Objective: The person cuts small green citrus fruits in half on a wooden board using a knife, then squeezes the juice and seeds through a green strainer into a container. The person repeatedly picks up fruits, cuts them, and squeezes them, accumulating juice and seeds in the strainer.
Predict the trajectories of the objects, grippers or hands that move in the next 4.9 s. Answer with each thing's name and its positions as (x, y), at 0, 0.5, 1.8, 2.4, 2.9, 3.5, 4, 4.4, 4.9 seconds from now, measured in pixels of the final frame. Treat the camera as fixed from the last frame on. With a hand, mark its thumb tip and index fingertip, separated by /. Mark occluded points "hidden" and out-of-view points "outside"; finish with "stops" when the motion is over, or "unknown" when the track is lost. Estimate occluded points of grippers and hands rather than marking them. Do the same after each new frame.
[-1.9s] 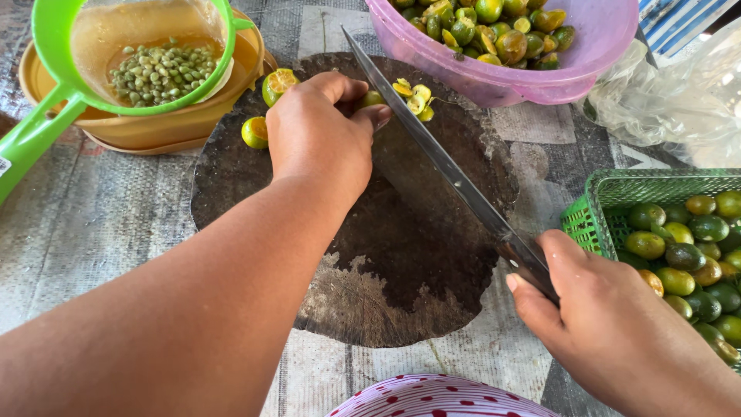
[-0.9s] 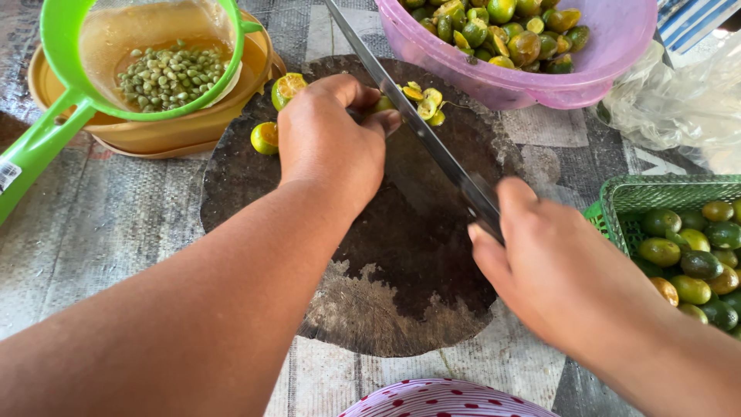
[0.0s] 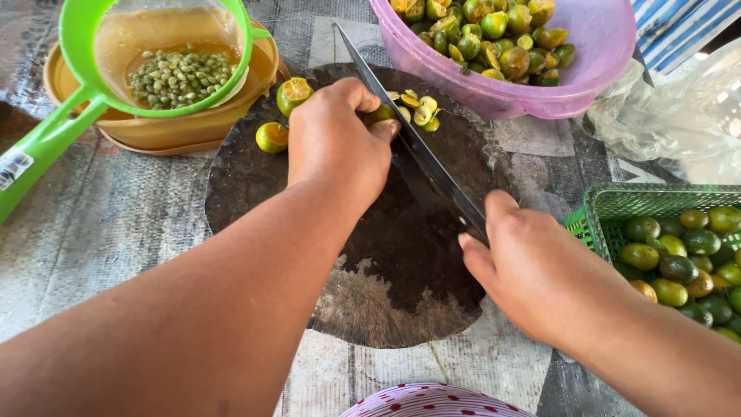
long knife with dark wooden handle: (426, 160) (438, 173) outside outside outside outside outside outside (636, 151)
small yellow-green citrus fruit: (377, 115) hidden hidden hidden hidden hidden hidden hidden (315, 138)
small green citrus fruit: hidden hidden hidden hidden hidden hidden hidden outside (550, 161)
small olive-green citrus fruit: hidden hidden hidden hidden hidden hidden hidden (687, 199) (506, 210)
left hand: (390, 129)/(374, 112) (344, 160)/(337, 126) (611, 281)/(644, 255) (644, 257)/(656, 230) (608, 251)/(627, 227) (711, 224)/(721, 201) (687, 226)/(686, 225) outside (572, 168)/(559, 150)
right hand: (462, 246)/(500, 233) (480, 259)/(521, 255) outside outside outside outside outside outside (597, 256)/(622, 264)

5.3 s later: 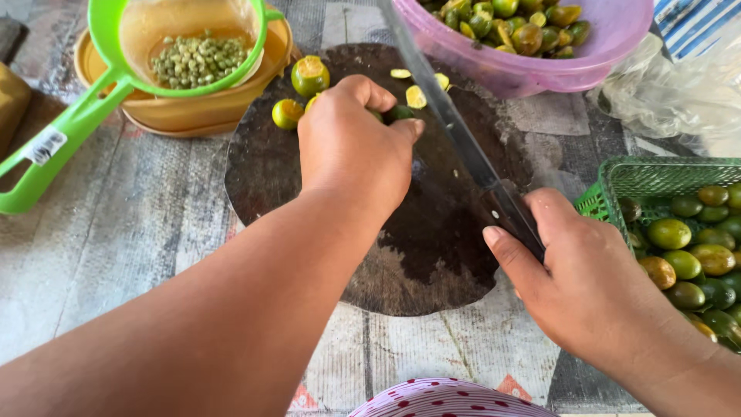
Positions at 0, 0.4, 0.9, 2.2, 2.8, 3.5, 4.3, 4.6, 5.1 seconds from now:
long knife with dark wooden handle: (461, 139) (447, 150) (457, 160) (454, 166) (440, 146) (465, 145) (460, 140) (463, 145) (436, 110)
small green citrus fruit: (375, 117) (375, 109) (374, 107) (374, 112) (354, 133) (404, 54) (412, 92) hidden hidden
left hand: (415, 128)/(389, 115) (391, 129)/(381, 107) (392, 120)/(389, 112) (402, 128)/(386, 119) (324, 153)/(341, 132) (401, 32)/(397, 22) (399, 95)/(390, 81) stops
right hand: (493, 241)/(528, 241) (488, 243)/(529, 240) (514, 271)/(555, 266) (500, 253)/(542, 241) (488, 235)/(532, 230) (502, 229)/(548, 226) (506, 234)/(554, 234) (510, 240)/(557, 235) (475, 193)/(518, 184)

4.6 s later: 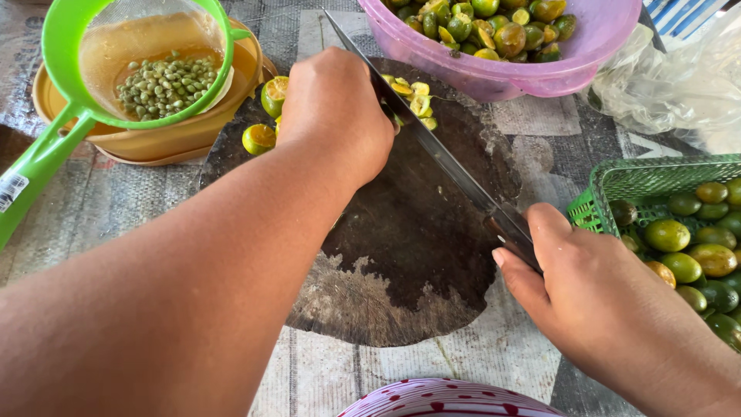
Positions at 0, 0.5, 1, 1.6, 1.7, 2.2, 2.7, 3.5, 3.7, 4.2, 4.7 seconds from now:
long knife with dark wooden handle: (448, 163) (418, 131) (428, 137) (434, 163) (438, 167) (437, 173) (455, 163) (460, 147) (459, 138) (445, 156) (422, 132)
small green citrus fruit: hidden hidden hidden hidden hidden (362, 132) (342, 135) stops
small olive-green citrus fruit: hidden hidden hidden hidden hidden hidden (304, 25) (362, 56) (362, 65) hidden hidden
left hand: (381, 120)/(366, 108) (377, 121)/(369, 108) (371, 113)/(363, 108) (365, 120)/(352, 116) (362, 118)/(355, 91) (326, 128)/(338, 112) outside (383, 74)/(379, 22) (376, 88)/(353, 54) (372, 98)/(370, 91) (374, 101)/(368, 92)
right hand: (502, 260)/(550, 253) (463, 213)/(506, 203) (478, 225)/(520, 216) (486, 244)/(529, 238) (490, 249)/(534, 243) (481, 261)/(529, 263) (499, 255)/(545, 262) (501, 252)/(550, 263) (500, 244)/(552, 251) (491, 252)/(541, 249) (474, 222)/(519, 219)

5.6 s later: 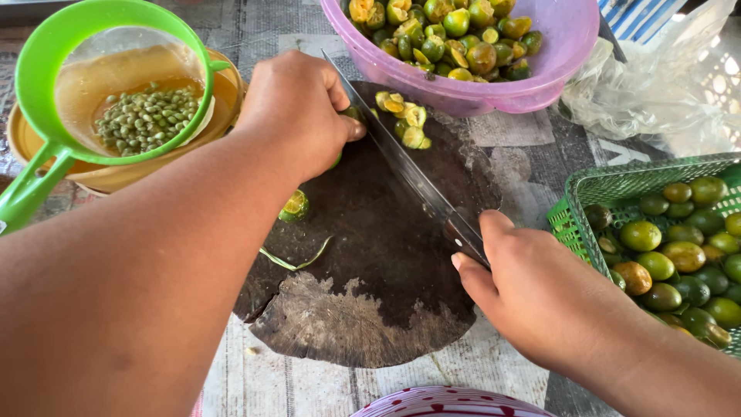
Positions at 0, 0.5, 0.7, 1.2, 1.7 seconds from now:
long knife with dark wooden handle: (413, 176) (407, 181) (407, 188) (409, 199) (411, 186)
small olive-green citrus fruit: (351, 116) (353, 128) (367, 151) (359, 134) (339, 95)
left hand: (360, 133)/(337, 116) (348, 129)/(335, 114) (352, 136)/(348, 116) (353, 153)/(341, 127) (346, 122)/(338, 119)
right hand: (460, 263)/(501, 262) (440, 256)/(479, 250) (445, 272)/(485, 263) (440, 281)/(482, 277) (432, 259)/(479, 261)

